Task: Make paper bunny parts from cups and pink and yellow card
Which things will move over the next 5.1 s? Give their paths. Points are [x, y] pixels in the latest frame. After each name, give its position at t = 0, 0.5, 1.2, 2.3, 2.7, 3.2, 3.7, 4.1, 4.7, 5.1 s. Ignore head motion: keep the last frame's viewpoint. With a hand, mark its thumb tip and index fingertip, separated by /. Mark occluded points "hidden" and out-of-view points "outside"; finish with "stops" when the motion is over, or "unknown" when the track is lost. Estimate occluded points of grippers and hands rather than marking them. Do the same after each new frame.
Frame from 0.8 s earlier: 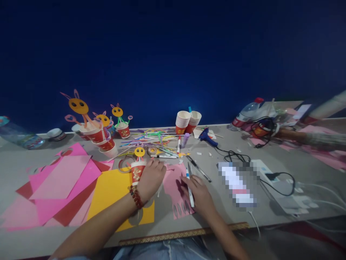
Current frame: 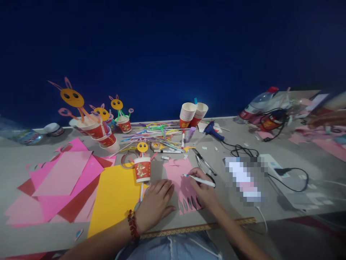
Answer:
white marker with blue tip: [200, 180] [190, 180] stops
right hand: [196, 176]/[197, 179] [188, 178]/[190, 182] [186, 178]/[188, 183] [187, 179]/[191, 184] [188, 177]/[191, 183] [187, 179]/[190, 184] [186, 179]/[188, 184] [185, 179]/[187, 184] [186, 180]/[189, 185] [188, 180]/[192, 185]

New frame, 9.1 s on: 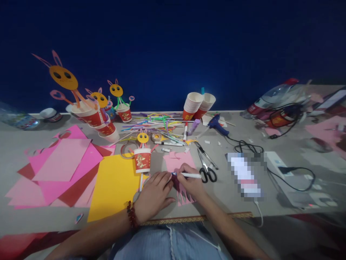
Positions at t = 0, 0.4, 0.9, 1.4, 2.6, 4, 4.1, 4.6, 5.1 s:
white marker with blue tip: [188, 175] [188, 175] [187, 175] [189, 175] [195, 174] [198, 174] stops
left hand: [183, 202]/[181, 183] [183, 202]/[181, 182] [183, 202]/[181, 183] [183, 202]/[181, 182] [183, 202]/[183, 180] [191, 198]/[189, 176] stops
right hand: [186, 173]/[189, 178] [188, 173]/[191, 178] [187, 172]/[189, 178] [187, 173]/[191, 179] [192, 169]/[193, 175] [196, 171]/[199, 177] stops

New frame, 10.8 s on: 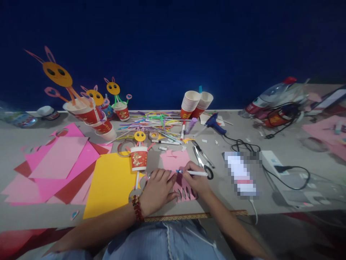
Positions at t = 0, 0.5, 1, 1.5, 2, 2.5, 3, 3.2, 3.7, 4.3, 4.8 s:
white marker with blue tip: [194, 173] [195, 173] [194, 172] [194, 172] [195, 172] [207, 170] [225, 166] [211, 162] [210, 167] [201, 173] [196, 172]
white marker cap: [163, 149] [163, 149] [163, 149] [163, 149] [163, 149] [163, 149] [163, 149] [164, 151] [166, 157] [172, 168] [172, 175]
left hand: [186, 196]/[185, 174] [187, 196]/[186, 174] [187, 196]/[186, 174] [187, 196]/[186, 174] [187, 196]/[186, 174] [185, 201]/[186, 178] [163, 155]/[164, 156] [171, 150]/[171, 150] [181, 160]/[178, 159] [182, 171]/[181, 170] [186, 177]/[185, 178]
right hand: [193, 170]/[196, 176] [194, 170]/[197, 176] [194, 169]/[197, 175] [194, 169]/[197, 175] [194, 169]/[197, 175] [203, 163]/[204, 165] [218, 157]/[217, 157] [205, 155]/[206, 157] [206, 161]/[206, 166] [197, 167]/[196, 173] [201, 164]/[196, 178]

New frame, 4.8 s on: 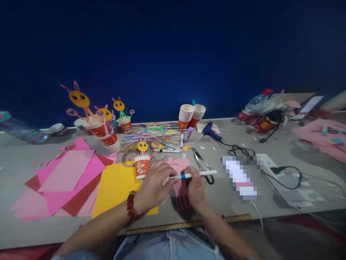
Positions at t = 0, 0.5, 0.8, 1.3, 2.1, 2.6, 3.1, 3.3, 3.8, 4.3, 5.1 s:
white marker with blue tip: [196, 174] [195, 164] [198, 160] [194, 154] [172, 152] stops
white marker cap: [175, 178] [178, 166] [182, 162] [180, 154] [161, 152] stops
thin roll of tape: [129, 159] [129, 159] [129, 159] [129, 159] [129, 159] [129, 159] [131, 159] [129, 162] [153, 175] [167, 175] [167, 173]
left hand: [187, 179]/[186, 180] [190, 169]/[191, 168] [194, 165]/[188, 166] [189, 158]/[184, 160] [168, 168]/[171, 166] [160, 186]/[162, 173] [136, 165]/[138, 163] [135, 166]/[136, 166] [157, 190]/[162, 184] [176, 191]/[181, 185] [178, 189]/[183, 184]
right hand: [200, 167]/[197, 181] [199, 158]/[196, 173] [201, 154]/[200, 169] [200, 150]/[195, 165] [197, 179]/[191, 178] [195, 175]/[192, 176] [195, 177]/[192, 178] [195, 177]/[191, 178] [186, 187]/[183, 180] [186, 187]/[185, 182] [188, 183]/[188, 179]

